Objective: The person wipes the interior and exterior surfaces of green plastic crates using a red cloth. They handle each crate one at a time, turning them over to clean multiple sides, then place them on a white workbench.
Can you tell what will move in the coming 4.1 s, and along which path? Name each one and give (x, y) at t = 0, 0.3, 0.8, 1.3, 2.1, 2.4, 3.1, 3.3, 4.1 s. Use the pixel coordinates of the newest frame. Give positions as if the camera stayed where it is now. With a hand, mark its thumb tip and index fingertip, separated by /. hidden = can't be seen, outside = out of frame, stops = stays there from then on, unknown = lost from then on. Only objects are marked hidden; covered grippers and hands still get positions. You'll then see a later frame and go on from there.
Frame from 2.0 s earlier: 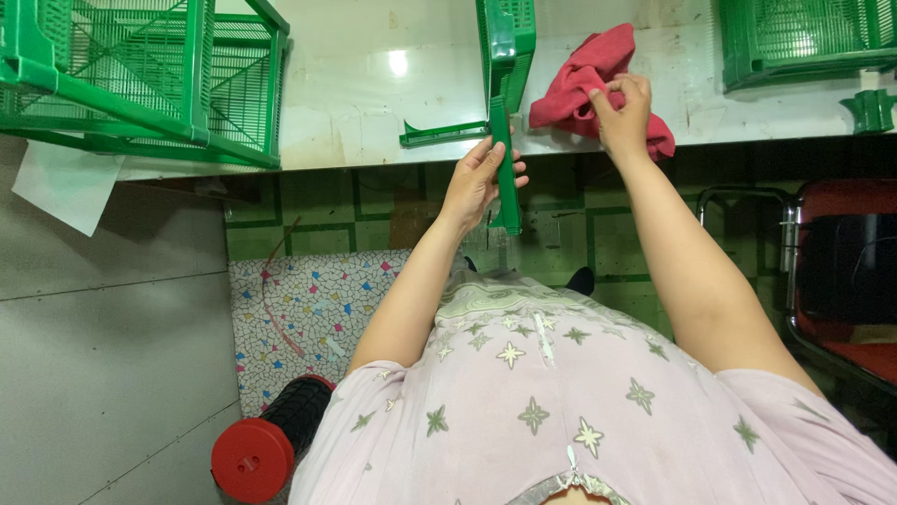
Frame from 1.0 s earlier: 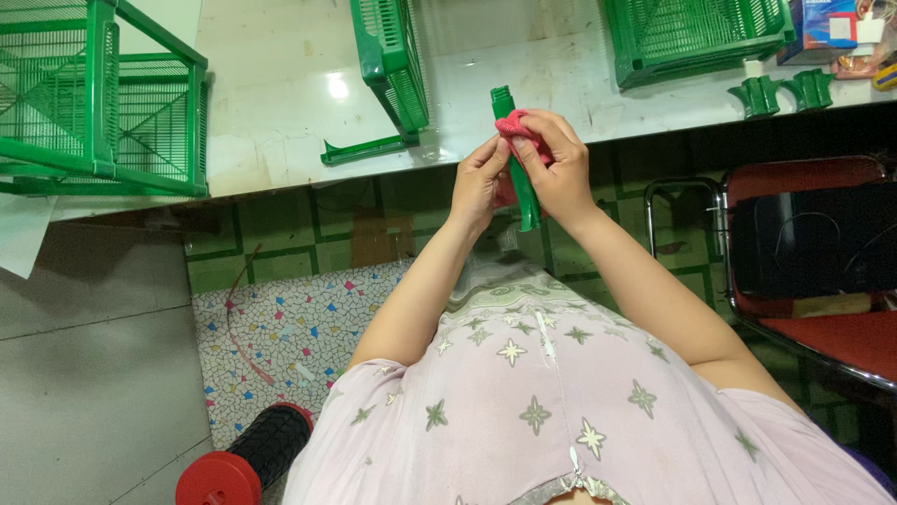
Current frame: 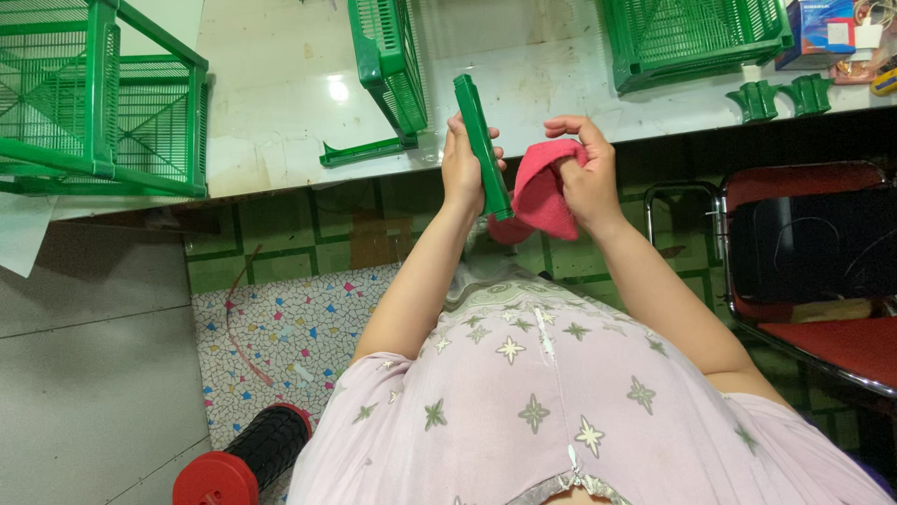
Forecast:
red cloth: (544, 189) (548, 188) (529, 153) (495, 157) (509, 200) (517, 156) (507, 150) (501, 164) (496, 206)
green plastic crate leg: (482, 147) (482, 154) (496, 160) (482, 155) (469, 152) (486, 156) (485, 154) (479, 150) (474, 147)
left hand: (451, 117)/(471, 106) (476, 113)/(459, 106) (486, 124)/(495, 108) (468, 120)/(471, 102) (458, 111)/(472, 101) (478, 118)/(487, 103) (478, 114)/(484, 101) (469, 113)/(477, 103) (459, 108)/(464, 104)
right hand: (556, 156)/(551, 134) (575, 146)/(565, 144) (545, 102)/(557, 94) (485, 152)/(486, 121) (510, 158)/(519, 153) (504, 110)/(509, 101) (493, 119)/(495, 104) (487, 141)/(486, 125) (488, 207)/(482, 192)

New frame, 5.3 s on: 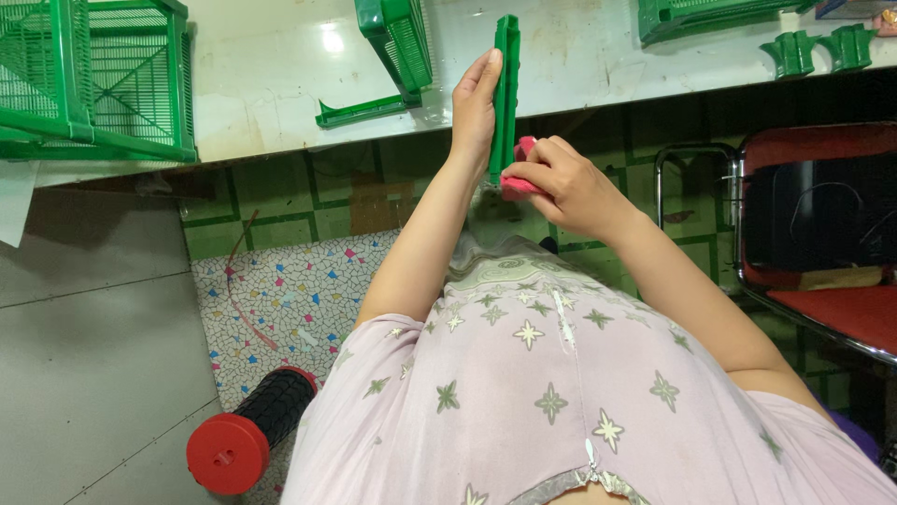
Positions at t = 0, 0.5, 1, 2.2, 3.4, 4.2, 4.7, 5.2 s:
red cloth: (521, 171) (513, 201) (538, 211) (566, 132) (580, 137) (569, 130) (589, 180) (637, 185)
green plastic crate leg: (503, 102) (494, 93) (500, 98) (527, 132) (547, 105) (540, 122) (539, 117) (618, 92)
left hand: (494, 57)/(510, 57) (477, 50)/(487, 43) (486, 63)/(484, 44) (529, 95)/(539, 68) (552, 111)/(554, 81) (550, 127)/(558, 97) (563, 136)/(588, 112) (624, 128)/(675, 106)
right hand: (524, 193)/(508, 176) (524, 188)/(517, 166) (524, 165)/(526, 175) (579, 82)/(567, 61) (589, 75)/(592, 71) (579, 125)/(573, 76) (592, 129)/(609, 118) (651, 144)/(654, 138)

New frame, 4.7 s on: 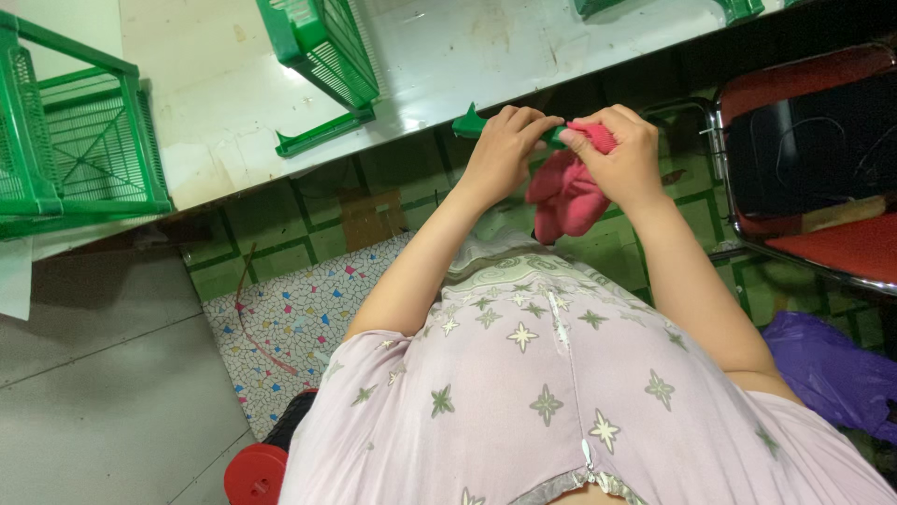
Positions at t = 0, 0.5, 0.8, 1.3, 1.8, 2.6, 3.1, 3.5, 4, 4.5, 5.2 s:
red cloth: (570, 187) (622, 177) (640, 145) (649, 91) (638, 91) (617, 121) (546, 63) (420, 34) (394, 59) (461, 60) (565, 12)
green plastic crate leg: (512, 130) (594, 83) (670, 32) outside outside outside stops
green slotted plastic crate: (320, 49) (320, 49) (320, 49) (320, 49) (320, 49) (320, 49) (320, 49) outside outside outside outside
left hand: (538, 146)/(558, 120) (599, 124)/(647, 96) (616, 115)/(661, 67) (597, 123)/(624, 69) (592, 127)/(616, 74) (550, 91)/(561, 28) (397, 31)/outside (377, 15)/outside outside outside outside
right hand: (564, 136)/(580, 123) (630, 135)/(632, 128) (675, 91)/(681, 87) (677, 49)/(681, 49) (681, 35)/(685, 35) (655, 69)/(668, 66) (553, 14)/outside outside outside outside outside

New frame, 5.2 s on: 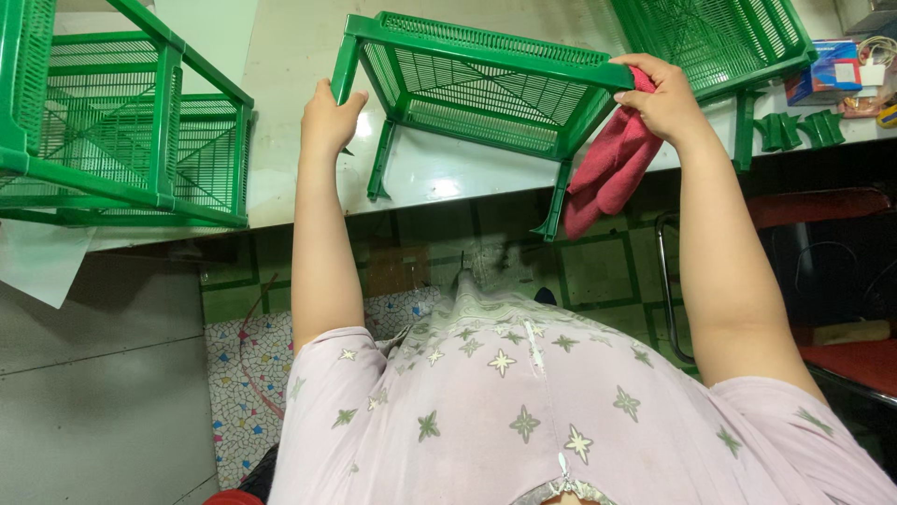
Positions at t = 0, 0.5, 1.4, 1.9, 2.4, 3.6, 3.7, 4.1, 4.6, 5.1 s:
red cloth: (611, 161) (608, 148) (569, 197) (517, 216) (534, 218) (586, 201) (587, 199) (542, 213) (531, 209) (532, 215)
green slotted plastic crate: (484, 84) (486, 84) (478, 78) (450, 82) (455, 87) (436, 85) (437, 86) (455, 93) stops
green plastic crate leg: (345, 73) (350, 119) (423, 169) (459, 175) (477, 183) (531, 149) (529, 150) (553, 149) (554, 145) (549, 150)
left hand: (360, 93)/(333, 87) (342, 108)/(355, 118) (415, 165)/(423, 160) (471, 185)/(456, 164) (434, 180)/(439, 164) (502, 170)/(464, 156) (501, 170)/(464, 157) (508, 177)/(493, 142) (496, 153)/(485, 144) (494, 164)/(482, 154)
right hand: (617, 99)/(610, 65) (639, 79)/(667, 50) (508, 145)/(514, 143) (461, 193)/(468, 165) (494, 207)/(484, 178) (577, 136)/(606, 161) (582, 131)/(610, 151) (513, 143)/(534, 156) (496, 152)/(529, 153) (494, 180)/(534, 163)

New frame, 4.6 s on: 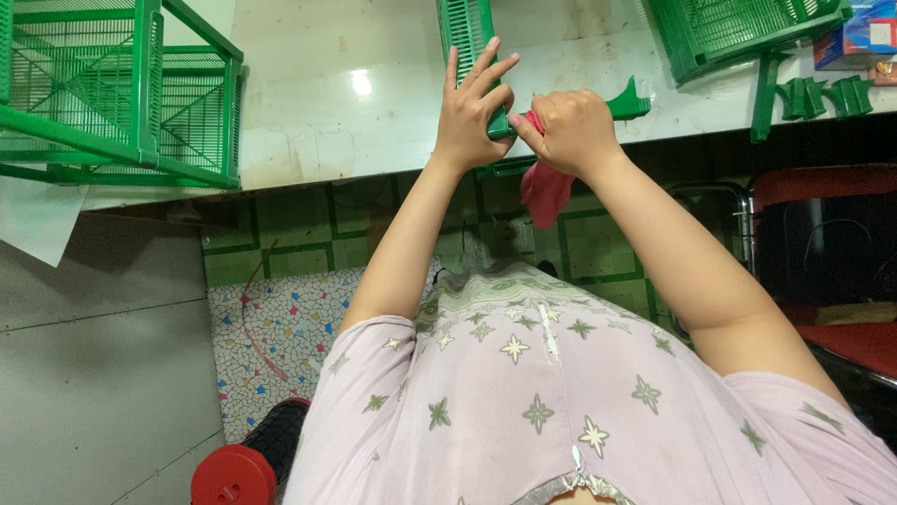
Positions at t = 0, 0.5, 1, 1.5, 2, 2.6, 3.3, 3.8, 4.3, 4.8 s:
red cloth: (545, 182) (545, 189) (541, 205) (552, 189) (540, 209) (551, 186) (554, 207) (547, 190) (543, 211) (559, 182)
green slotted plastic crate: (469, 50) (470, 52) (476, 55) (484, 57) (483, 53) (481, 43) (486, 47) (485, 62) (486, 64) (474, 63)
green plastic crate leg: (569, 116) (562, 123) (569, 144) (568, 127) (567, 157) (561, 124) (572, 143) (566, 130) (573, 155) (563, 115)
left hand: (509, 124)/(499, 114) (508, 135)/(496, 124) (507, 140)/(500, 122) (519, 140)/(508, 122) (506, 144)/(502, 126) stops
right hand: (511, 121)/(544, 124) (507, 152)/(549, 134) (507, 154)/(549, 151) (517, 154)/(560, 138) (507, 158)/(550, 157) (513, 151)/(554, 135) (514, 156)/(556, 149) (519, 158)/(559, 139) (517, 161)/(559, 159) (517, 153)/(556, 130)

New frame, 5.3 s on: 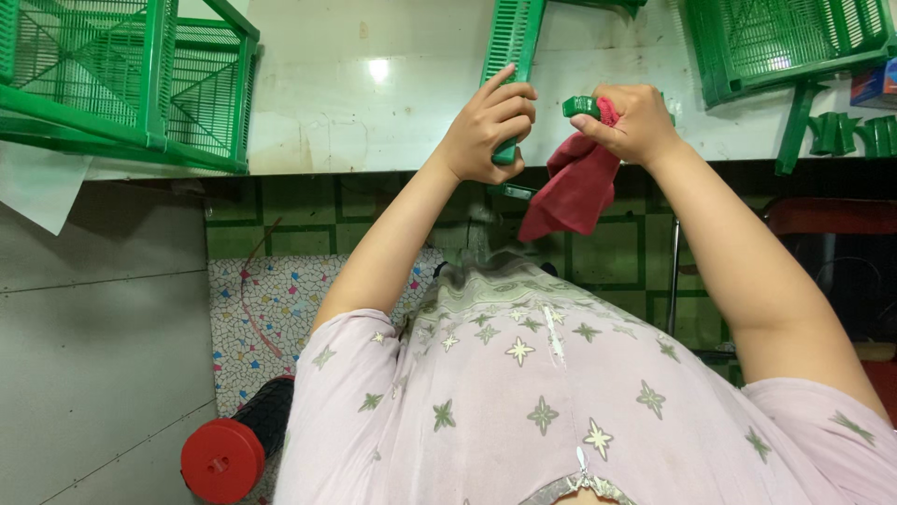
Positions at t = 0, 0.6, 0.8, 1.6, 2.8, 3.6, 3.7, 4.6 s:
red cloth: (573, 185) (576, 165) (577, 169) (562, 141) (609, 116) (607, 142) (586, 158) (581, 193)
green slotted plastic crate: (512, 63) (476, 62) (473, 60) (419, 61) stops
green plastic crate leg: (614, 108) (609, 105) (619, 105) (609, 117) (746, 43) (765, 110) (758, 113) (588, 98)
left hand: (514, 152)/(512, 138) (492, 131)/(501, 64) (505, 125)/(501, 32) (362, 99)/(345, 67) (527, 132)/(527, 49) (589, 104)/(593, 55) (593, 110)/(599, 72) (587, 120)/(591, 95)
right hand: (575, 122)/(598, 115) (598, 121)/(602, 118) (611, 117)/(605, 114) (607, 131)/(587, 126) (796, 63)/(719, 33) (858, 80)/(832, 65) (803, 87)/(783, 79) (610, 164)/(633, 116)

